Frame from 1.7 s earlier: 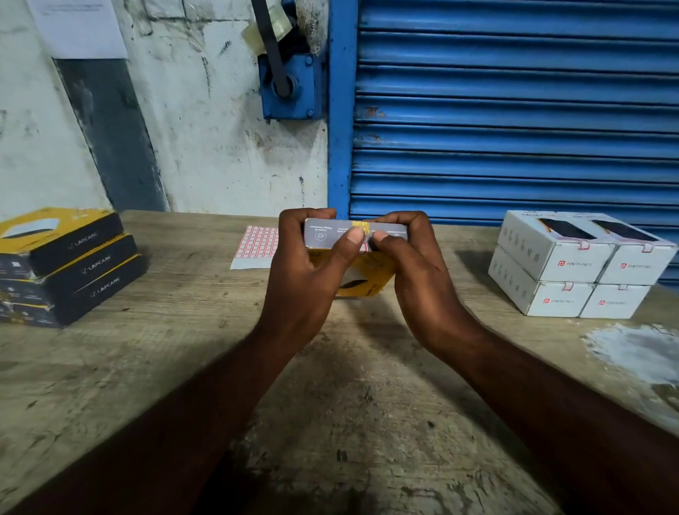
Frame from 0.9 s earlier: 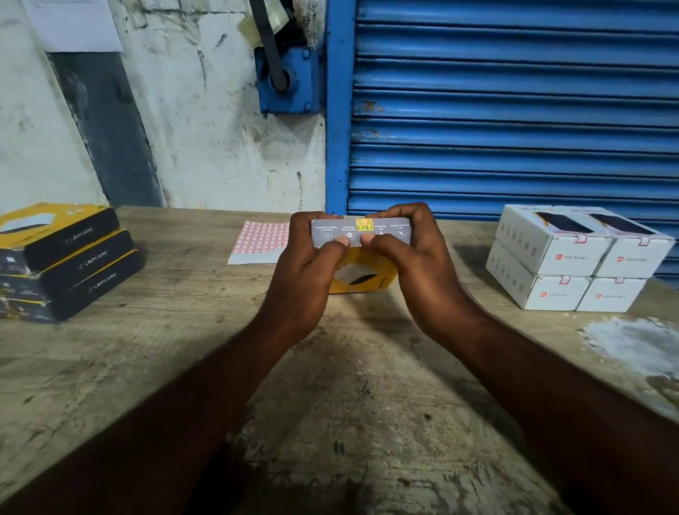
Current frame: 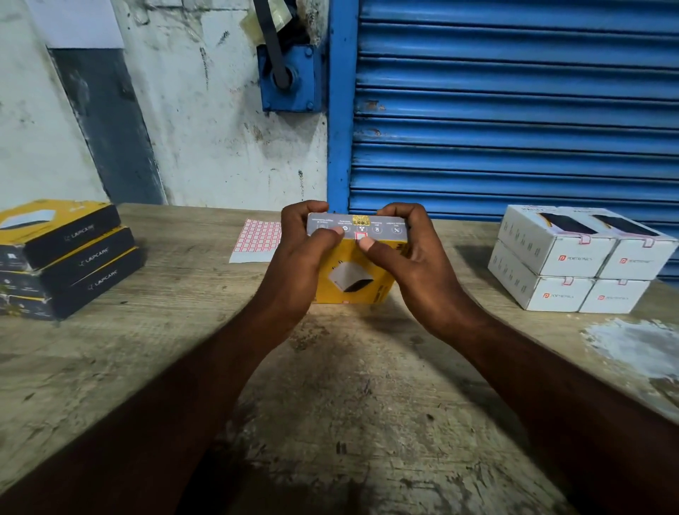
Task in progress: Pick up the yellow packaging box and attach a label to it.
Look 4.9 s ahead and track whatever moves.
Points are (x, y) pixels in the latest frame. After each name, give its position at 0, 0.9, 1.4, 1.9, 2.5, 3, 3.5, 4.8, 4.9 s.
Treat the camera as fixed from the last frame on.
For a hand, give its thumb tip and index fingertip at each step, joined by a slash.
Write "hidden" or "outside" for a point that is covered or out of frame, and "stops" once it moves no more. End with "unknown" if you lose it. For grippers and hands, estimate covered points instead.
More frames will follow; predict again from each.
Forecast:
yellow charger box: (355, 258) (354, 281) (356, 270) (351, 249) (361, 247) (359, 246) (343, 249) (400, 289) (408, 290)
left hand: (333, 230)/(328, 206) (343, 239)/(322, 194) (347, 207)/(327, 201) (347, 222)/(329, 213) (347, 236)/(341, 214) (346, 240)/(334, 200) (317, 210)/(315, 196) (376, 287)/(384, 278) (387, 288)/(393, 280)
right hand: (362, 238)/(376, 217) (367, 227)/(372, 205) (375, 237)/(376, 204) (365, 247)/(369, 211) (380, 230)/(380, 208) (385, 215)/(388, 197) (372, 232)/(379, 220) (441, 270)/(442, 275) (457, 277)/(449, 276)

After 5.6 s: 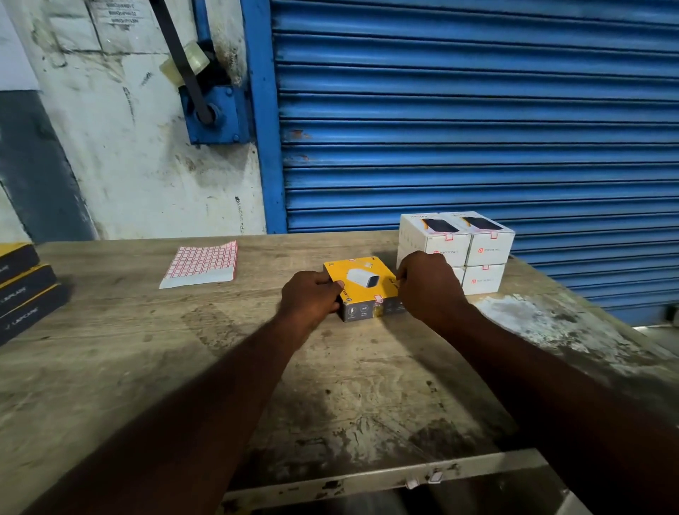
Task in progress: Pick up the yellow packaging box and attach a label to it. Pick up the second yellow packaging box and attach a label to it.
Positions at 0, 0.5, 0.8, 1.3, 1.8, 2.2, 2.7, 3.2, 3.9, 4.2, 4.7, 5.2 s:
yellow charger box: (364, 286) (379, 283) (379, 282) (380, 281) (383, 279) (398, 279) stops
yellow charger box: (15, 260) (15, 260) (15, 260) (15, 260) (15, 260) (15, 260) (15, 260) (35, 266) (41, 265) (74, 263) (166, 246) (261, 251)
left hand: (339, 282)/(340, 281) (357, 279)/(356, 280) (359, 278)/(355, 278) (358, 274)/(354, 274) (353, 271)/(349, 271) (266, 257)/(266, 264) (53, 309)/(63, 312) outside outside outside (40, 267)/(24, 251) (209, 271)/(208, 267)
right hand: (403, 282)/(403, 275) (428, 286)/(428, 284) (417, 282)/(430, 292) (418, 283)/(427, 292) (406, 274)/(417, 278) (286, 285)/(297, 277) (110, 321)/(113, 303) outside outside outside/(11, 264) (112, 276)/(137, 245) (251, 279)/(266, 251)

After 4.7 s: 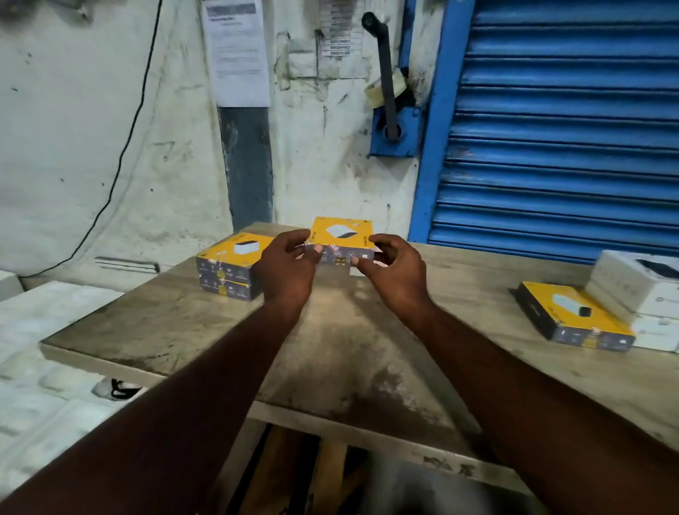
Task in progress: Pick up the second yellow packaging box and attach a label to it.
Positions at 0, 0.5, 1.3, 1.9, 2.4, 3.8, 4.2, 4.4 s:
yellow charger box: (341, 239) (417, 257) (418, 257) (425, 266) (432, 282) (440, 283) stops
small red-and-white label: hidden hidden (438, 227) (453, 222) (466, 239) (479, 249) stops
left hand: (317, 245)/(307, 232) (415, 270)/(409, 267) (432, 266)/(434, 260) (444, 258)/(440, 250) (459, 257)/(447, 242) (467, 265)/(452, 242) (469, 261)/(449, 242) (470, 259)/(449, 240)
right hand: (354, 260)/(370, 239) (453, 285)/(466, 262) (458, 281)/(462, 267) (477, 263)/(484, 268) (479, 259)/(500, 250) (479, 259)/(484, 241) (480, 259)/(484, 244) (483, 255)/(483, 246)

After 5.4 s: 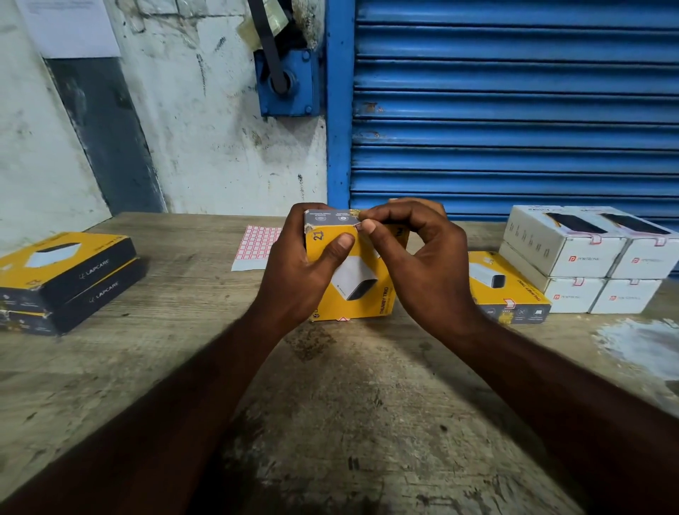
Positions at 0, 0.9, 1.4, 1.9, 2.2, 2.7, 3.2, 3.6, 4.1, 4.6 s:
small red-and-white label: (361, 225) (363, 223) (363, 222) (366, 218) (366, 211) (366, 215) (364, 217) (360, 224) stops
left hand: (347, 233)/(329, 210) (346, 231)/(331, 217) (343, 230)/(327, 217) (341, 227)/(324, 217) (338, 227)/(324, 215) (340, 229)/(327, 216) (340, 226)/(325, 215) stops
right hand: (369, 221)/(368, 214) (376, 214)/(376, 208) (365, 225)/(367, 216) (371, 222)/(371, 217) (376, 215)/(379, 209) (368, 220)/(364, 192) (369, 221)/(366, 221) (368, 230)/(357, 222) stops

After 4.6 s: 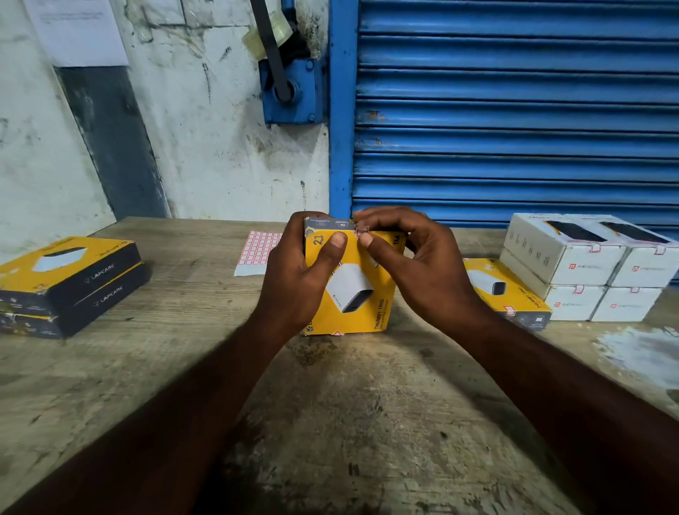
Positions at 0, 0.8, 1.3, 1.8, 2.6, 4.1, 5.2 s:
left hand: (340, 230)/(331, 223) (338, 229)/(331, 222) (340, 229)/(332, 223) (342, 230)/(335, 223) (345, 231)/(336, 222) (351, 239)/(316, 201) (342, 243)/(328, 208)
right hand: (366, 236)/(361, 227) (360, 241)/(357, 232) (363, 240)/(360, 231) (364, 242)/(363, 231) (363, 237)/(375, 202) (373, 244)/(362, 216) (360, 234)/(365, 232)

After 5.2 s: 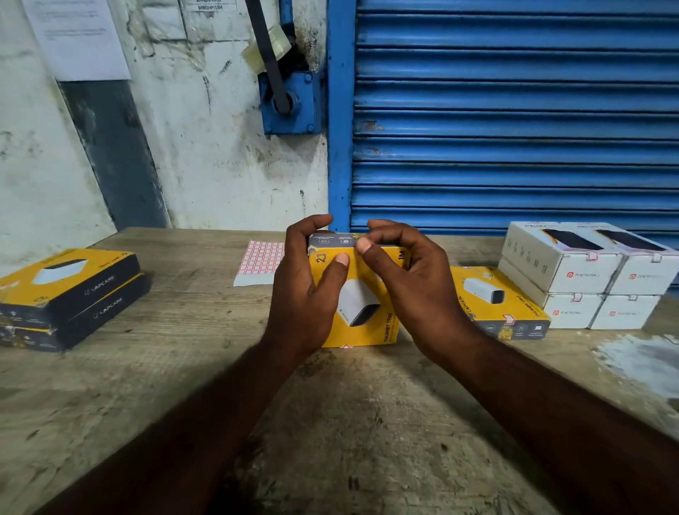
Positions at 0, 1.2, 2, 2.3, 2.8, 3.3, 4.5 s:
left hand: (340, 254)/(327, 219) (346, 254)/(334, 231) (350, 254)/(340, 232) (347, 254)/(339, 232) (341, 253)/(333, 231) stops
right hand: (358, 245)/(363, 243) (367, 240)/(370, 239) (372, 243)/(376, 237) (371, 247)/(376, 232) (367, 250)/(375, 222) (371, 249)/(385, 217) (370, 243)/(360, 226)

